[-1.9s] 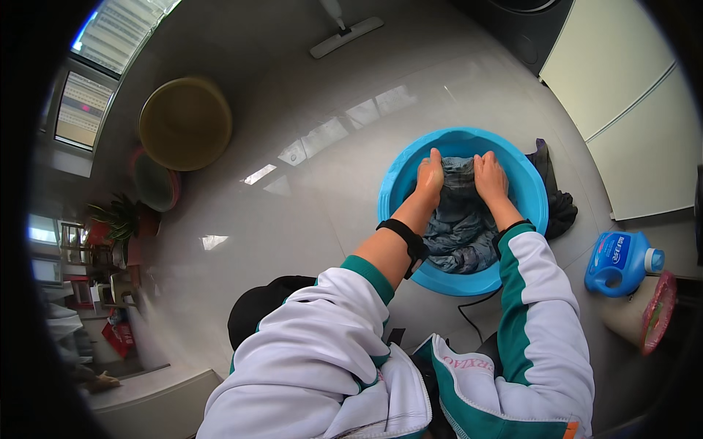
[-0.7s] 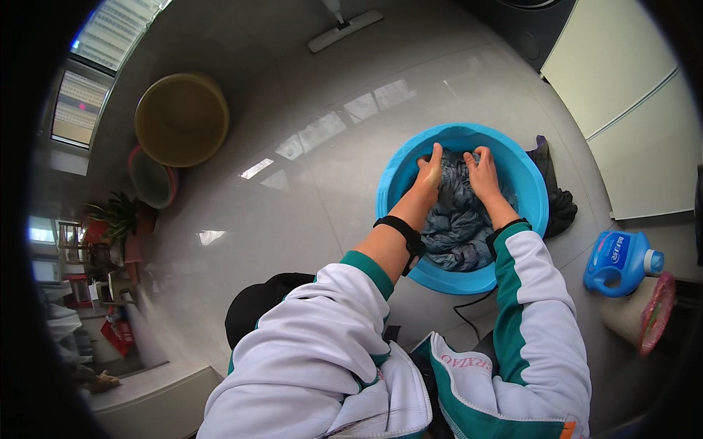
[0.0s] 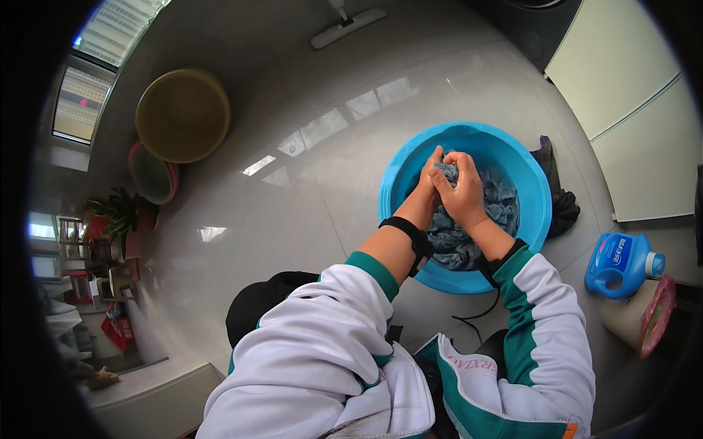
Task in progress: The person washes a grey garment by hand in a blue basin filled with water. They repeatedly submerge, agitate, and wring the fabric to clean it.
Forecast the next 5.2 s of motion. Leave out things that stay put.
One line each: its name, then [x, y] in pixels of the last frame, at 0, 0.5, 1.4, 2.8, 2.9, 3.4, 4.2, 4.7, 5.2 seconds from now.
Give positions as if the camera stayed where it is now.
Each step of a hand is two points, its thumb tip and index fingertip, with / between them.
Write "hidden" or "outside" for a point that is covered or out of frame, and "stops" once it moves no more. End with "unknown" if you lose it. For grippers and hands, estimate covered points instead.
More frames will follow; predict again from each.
grey garment: [460, 221] [460, 218] [464, 215] [467, 193] [464, 191] [462, 218] [464, 223] [484, 205] [479, 199]
left hand: [436, 145]/[450, 157] [443, 153]/[425, 158] [448, 147]/[460, 160] [476, 107]/[462, 92] [461, 103]/[450, 91] [450, 169]/[425, 156] [466, 161]/[466, 157] [472, 140]/[491, 143] [497, 215]/[497, 222]
right hand: [440, 167]/[447, 166] [455, 185]/[457, 167] [473, 156]/[482, 161] [466, 187]/[464, 177] [476, 185]/[471, 177] [464, 201]/[467, 170] [449, 167]/[456, 170] [506, 148]/[477, 171] [512, 139]/[508, 151]

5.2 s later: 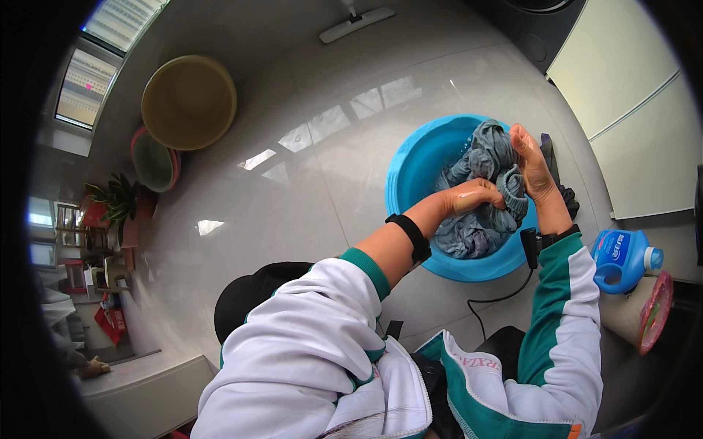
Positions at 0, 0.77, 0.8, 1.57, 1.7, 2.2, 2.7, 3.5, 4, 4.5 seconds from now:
grey garment: [483, 187] [468, 208] [468, 208] [482, 193] [483, 193] [494, 170] [506, 170] [485, 207] [479, 207] [481, 201]
left hand: [501, 204]/[501, 211] [442, 142]/[466, 163] [441, 140]/[473, 158] [471, 138]/[476, 138] [481, 141]/[486, 147] [454, 167]/[445, 159] [493, 195]/[492, 187] [485, 200]/[475, 191] [461, 170]/[440, 180] [480, 172]/[491, 175]
right hand: [516, 129]/[512, 141] [485, 182]/[475, 168] [484, 186]/[473, 175] [492, 162]/[492, 147] [483, 156]/[488, 138] [520, 142]/[518, 121] [528, 159]/[530, 129] [493, 192]/[501, 156] [498, 193]/[489, 174] [464, 176]/[481, 165]

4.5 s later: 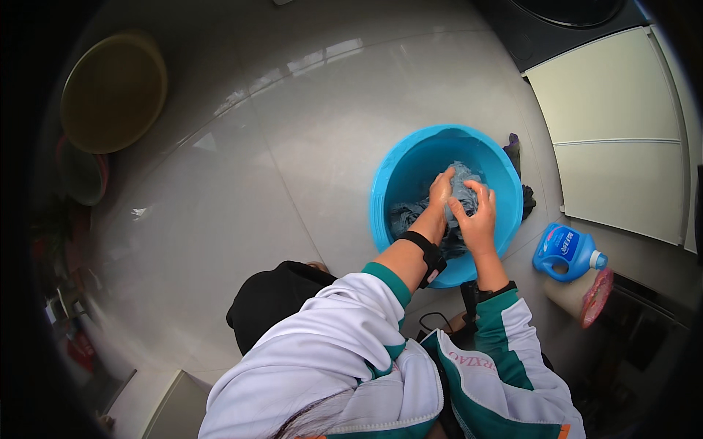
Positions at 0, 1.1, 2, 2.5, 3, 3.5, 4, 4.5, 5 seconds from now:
grey garment: [455, 207] [447, 209] [452, 201] [445, 207] stops
left hand: [448, 169]/[459, 171] [428, 165]/[406, 171] [429, 152]/[428, 150] [428, 162]/[408, 163] [432, 155]/[441, 157] [426, 157]/[411, 156] [424, 157]/[420, 168] [425, 157]/[438, 162] [421, 156]/[407, 156]
right hand: [452, 197]/[468, 184] [455, 188]/[463, 167] [472, 164]/[476, 166] [463, 184]/[476, 164] [436, 191]/[440, 190] [448, 183]/[454, 165] [449, 191]/[446, 174] [441, 168]/[448, 169] [461, 180]/[473, 162]

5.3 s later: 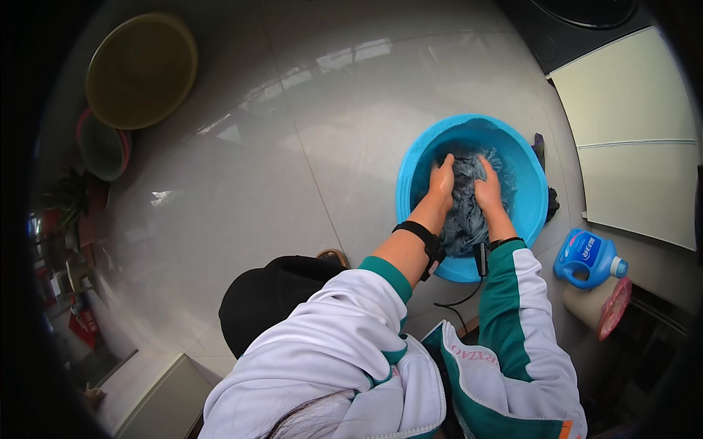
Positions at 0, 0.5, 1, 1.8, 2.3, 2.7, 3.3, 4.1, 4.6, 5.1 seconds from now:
left hand: [451, 153]/[436, 160] [456, 155]/[464, 161] [464, 164]/[450, 143] [483, 153]/[475, 152] [455, 166]/[442, 148] [473, 172]/[457, 156] [454, 146]/[467, 158] [451, 157]/[446, 166] [448, 145]/[462, 159] [460, 148]/[464, 159]
right hand: [478, 180]/[480, 158] [461, 172]/[469, 173] [481, 184]/[481, 161] [468, 213]/[486, 186] [494, 169]/[505, 158] [474, 179]/[479, 157] [464, 189]/[469, 184] [475, 181]/[480, 157] [475, 184]/[477, 177] [483, 161]/[483, 174]

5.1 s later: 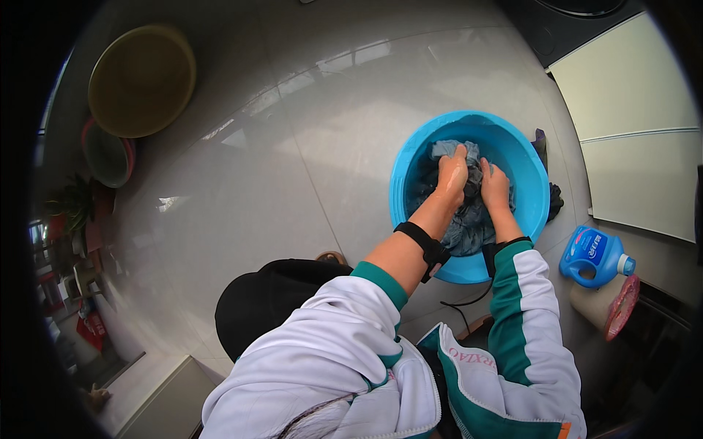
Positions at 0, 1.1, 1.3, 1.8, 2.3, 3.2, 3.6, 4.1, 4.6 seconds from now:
left hand: [457, 146]/[463, 157] [439, 151]/[433, 159] [447, 148]/[458, 151] [462, 149]/[467, 153] [440, 153]/[422, 154] [452, 145]/[462, 153] [437, 151]/[421, 153] [442, 148]/[456, 152] [457, 143]/[461, 147]
right hand: [482, 159]/[483, 172] [481, 185]/[470, 168] [479, 196]/[471, 183] [482, 151]/[482, 158] [463, 185]/[459, 159] [477, 152]/[481, 154] [475, 177]/[475, 158] [471, 199]/[464, 188] [481, 148]/[484, 155]

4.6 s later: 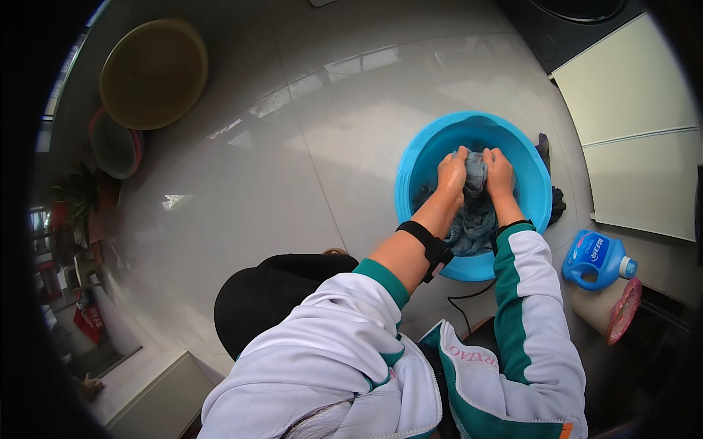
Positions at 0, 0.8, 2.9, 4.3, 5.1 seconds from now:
left hand: [462, 144]/[466, 149] [451, 150]/[447, 154] [449, 144]/[433, 147] [470, 159]/[459, 138] [493, 149]/[485, 139]
right hand: [485, 149]/[488, 157] [485, 193]/[474, 182] [469, 176]/[476, 157] [471, 183]/[473, 163] [477, 199]/[480, 183]

